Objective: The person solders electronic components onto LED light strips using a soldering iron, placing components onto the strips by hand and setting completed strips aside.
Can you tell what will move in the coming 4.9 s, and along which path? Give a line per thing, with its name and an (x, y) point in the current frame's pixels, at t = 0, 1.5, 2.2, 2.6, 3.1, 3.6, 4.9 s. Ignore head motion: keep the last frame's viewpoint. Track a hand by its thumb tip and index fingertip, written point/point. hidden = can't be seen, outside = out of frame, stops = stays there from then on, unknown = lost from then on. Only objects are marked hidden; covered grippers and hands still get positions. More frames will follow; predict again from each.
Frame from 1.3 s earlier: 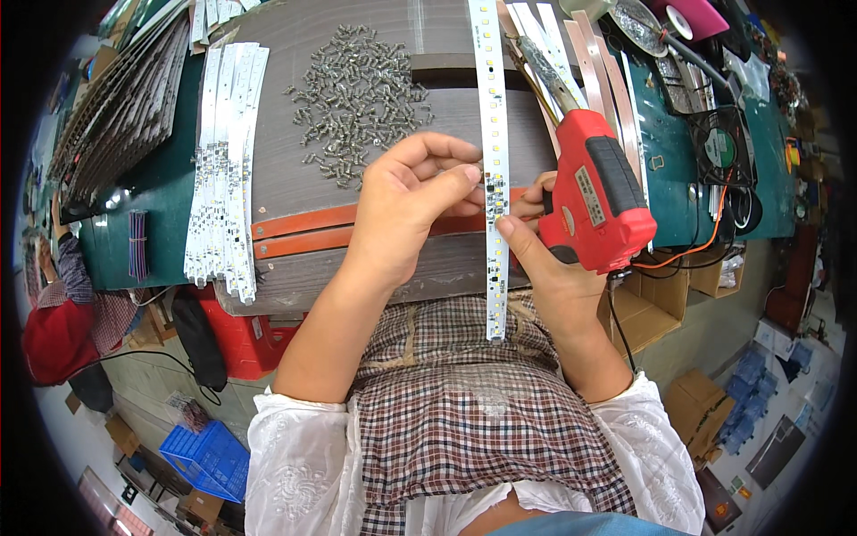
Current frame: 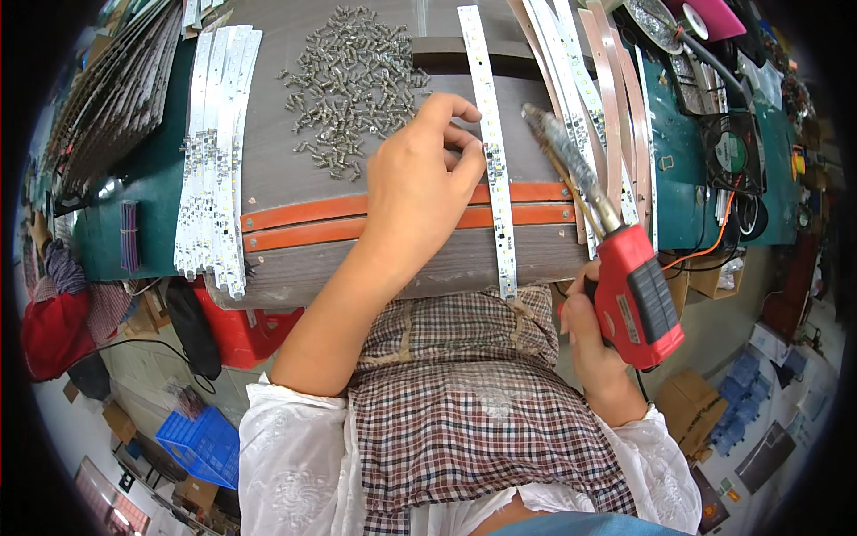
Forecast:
red soldering gun: (629, 281) (605, 285) (597, 281) (689, 271) (634, 110) (735, 179) (676, 224)
white LED strip: (493, 147) (494, 153) (493, 153) (491, 150) (493, 147) (455, 137) hidden
white LED strip: hidden hidden hidden hidden hidden (664, 151) (587, 182)
left hand: (471, 147)/(468, 126) (474, 149)/(480, 133) (471, 148)/(479, 131) (470, 151)/(478, 135) (483, 162)/(483, 132) (449, 164)/(445, 109) (447, 103)/(430, 107)
right hand: (567, 295)/(578, 271) (548, 307)/(557, 290) (544, 305)/(551, 294) (627, 264)/(636, 258) (614, 150)/(653, 124) (663, 189)/(704, 169) (591, 245)/(629, 205)

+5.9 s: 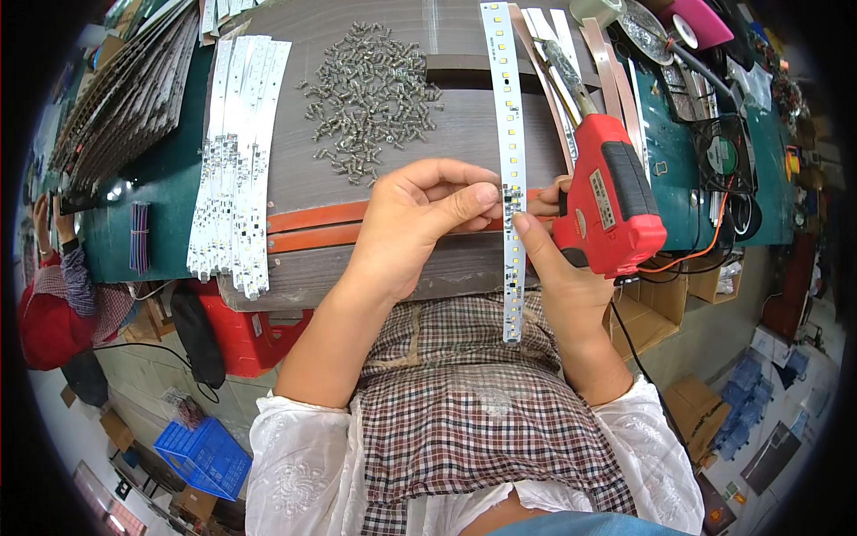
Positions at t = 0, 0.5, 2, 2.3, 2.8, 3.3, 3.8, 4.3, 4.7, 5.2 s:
red soldering gun: (608, 190) (611, 190) (593, 277) (588, 277) (585, 276) (704, 190) (649, 117) (741, 196) (724, 219) (690, 210)
white LED strip: (513, 174) (510, 176) (493, 153) (492, 154) (493, 153) (493, 151) (498, 150) (216, 168) hidden hidden
white LED strip: hidden hidden hidden hidden hidden hidden hidden (669, 152) (646, 163) (592, 164)
left hand: (483, 186)/(486, 178) (488, 185)/(487, 177) (469, 149)/(474, 135) (469, 149)/(475, 137) (472, 149)/(477, 135) (473, 150)/(478, 140) (500, 174)/(494, 131) (221, 167)/(204, 114) (270, 173)/(259, 154) (363, 178)/(354, 172)
right hand: (516, 224)/(550, 181) (519, 223)/(552, 184) (541, 302)/(549, 288) (538, 295)/(547, 277) (537, 297)/(548, 280) (648, 193)/(675, 182) (627, 154)/(653, 131) (662, 207)/(698, 184) (632, 231)/(679, 198) (592, 243)/(637, 198)

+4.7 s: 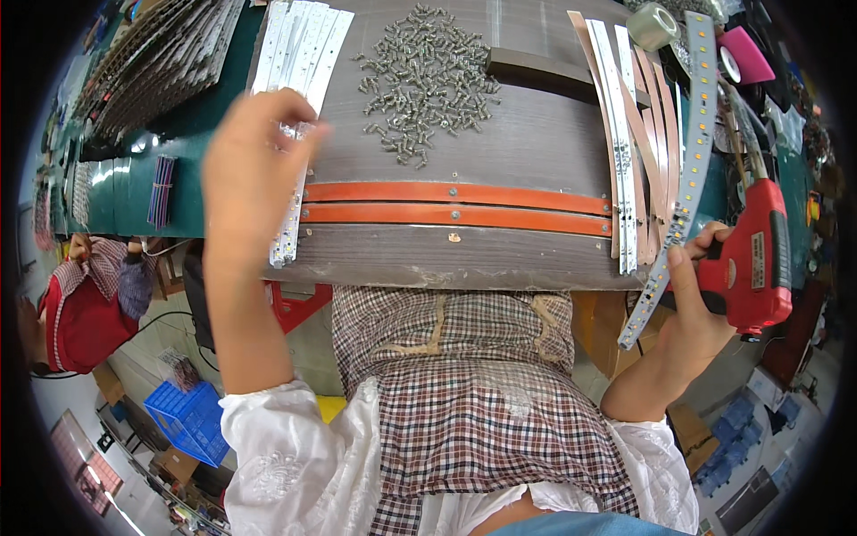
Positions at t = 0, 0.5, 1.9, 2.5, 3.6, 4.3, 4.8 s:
red soldering gun: (754, 252) (725, 238) (660, 198) (657, 208) (622, 285) (620, 283) (722, 283)
white LED strip: (690, 188) (641, 181) (571, 174) (563, 175) (541, 150) stops
left hand: (313, 142)/(303, 121) (411, 160)/(402, 153) (552, 177)/(546, 163) (550, 175)/(546, 155) (523, 142)/(527, 130) stops
right hand: (668, 250)/(715, 225) (631, 257)/(678, 220) (580, 222)/(610, 194) (571, 224)/(603, 193) (569, 305)/(580, 290) (569, 301)/(580, 287) (659, 264)/(668, 256)

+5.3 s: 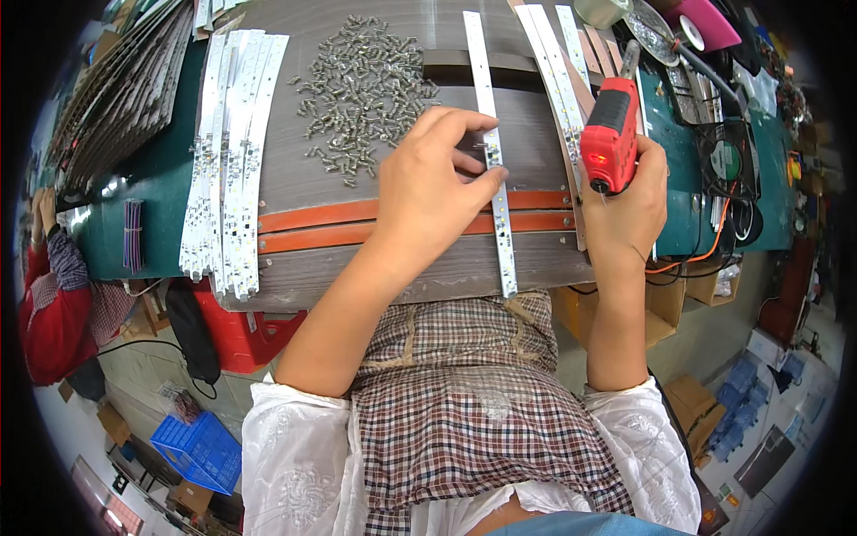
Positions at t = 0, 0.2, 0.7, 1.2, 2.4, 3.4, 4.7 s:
red soldering gun: (611, 131) (623, 130) (630, 124) (731, 203) (623, 200) (612, 196) (622, 284)
white LED strip: (493, 150) (494, 137) (205, 171) hidden hidden hidden hidden
white LED strip: hidden hidden (576, 133) (639, 161) (513, 170) (517, 170) (488, 147)
left hand: (492, 169)/(487, 130) (491, 175)/(486, 118) (205, 174)/(192, 121) (202, 166)/(182, 133) (491, 185)/(485, 164) (498, 185)/(493, 160) (467, 145)/(465, 127)
right hand: (587, 168)/(626, 140) (592, 162)/(631, 139) (595, 166)/(629, 138) (629, 225)/(685, 184) (520, 233)/(567, 188) (516, 238)/(556, 191) (563, 297)/(569, 280)

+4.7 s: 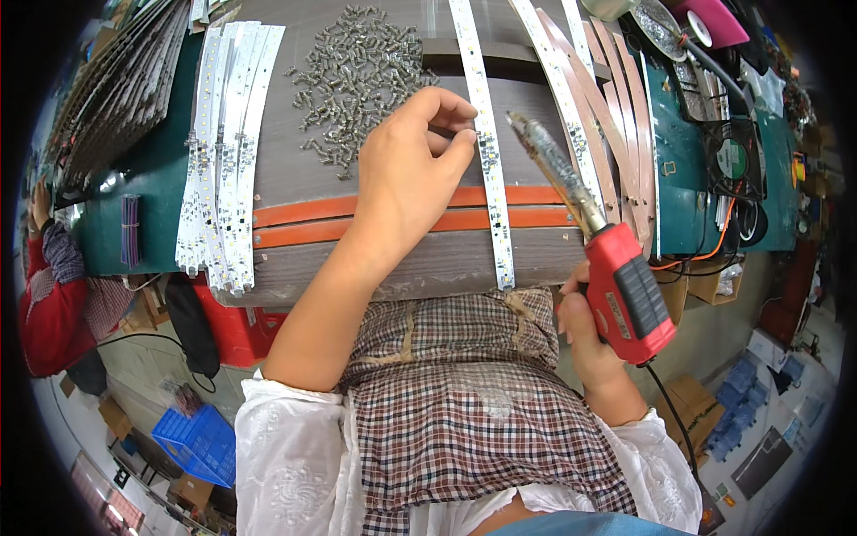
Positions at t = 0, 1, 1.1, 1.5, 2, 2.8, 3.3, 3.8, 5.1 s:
red soldering gun: (624, 281) (589, 273) (591, 274) (594, 274) (693, 236) (612, 110) (695, 144) (713, 206) (626, 187)
white LED strip: (487, 139) (485, 145) (486, 144) (487, 145) (486, 142) (381, 133) (203, 165) hidden hidden
white LED strip: hidden hidden hidden hidden hidden hidden (621, 144) (621, 162) (519, 174)
left hand: (466, 137)/(464, 118) (464, 141)/(472, 124) (464, 141)/(472, 125) (463, 140)/(472, 122) (462, 140)/(471, 122) (381, 153)/(366, 86) (202, 163)/(185, 121) (337, 186)/(331, 174) (498, 187)/(487, 160)
right hand: (563, 294)/(570, 276) (535, 294)/(544, 282) (536, 296)/(545, 283) (537, 299)/(546, 285) (621, 225)/(632, 219) (592, 151)/(627, 123) (619, 166)/(661, 144) (609, 233)/(665, 185) (528, 222)/(568, 185)

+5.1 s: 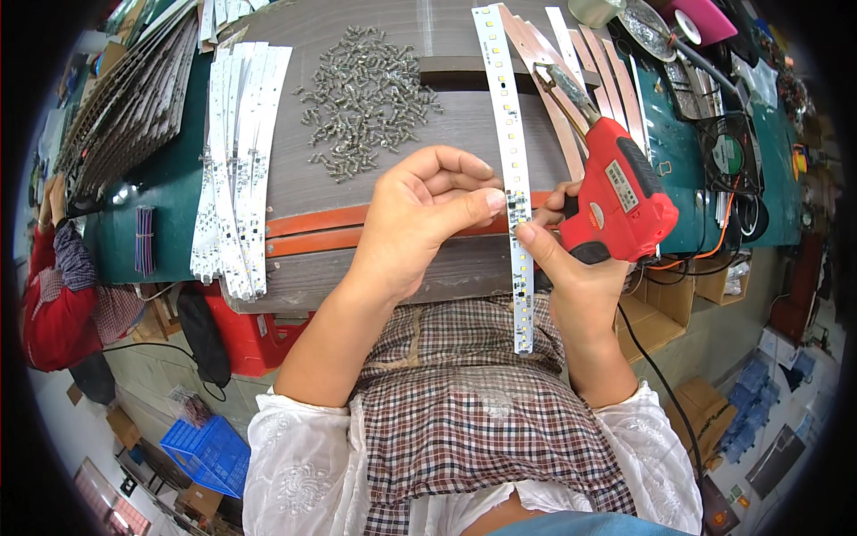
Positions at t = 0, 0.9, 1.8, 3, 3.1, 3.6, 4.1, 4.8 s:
red soldering gun: (617, 188) (618, 200) (605, 285) (686, 246) (674, 200) (612, 118) (690, 182) (674, 207)
white LED strip: (514, 181) (508, 182) (494, 154) (490, 155) (493, 153) (364, 145) (223, 177) hidden
white LED strip: hidden hidden hidden hidden hidden (581, 101) (618, 133) (582, 156)
left hand: (494, 194)/(483, 169) (496, 193)/(493, 172) (468, 153)/(473, 137) (474, 158)/(478, 139) (481, 162)/(483, 136) (358, 162)/(347, 103) (214, 174)/(197, 144) (337, 188)/(329, 177)
right hand: (523, 226)/(561, 189) (511, 234)/(554, 188) (551, 302)/(559, 289) (616, 244)/(630, 233) (606, 208)/(636, 193) (594, 160)/(620, 126) (619, 189)/(647, 167) (590, 225)/(619, 185)

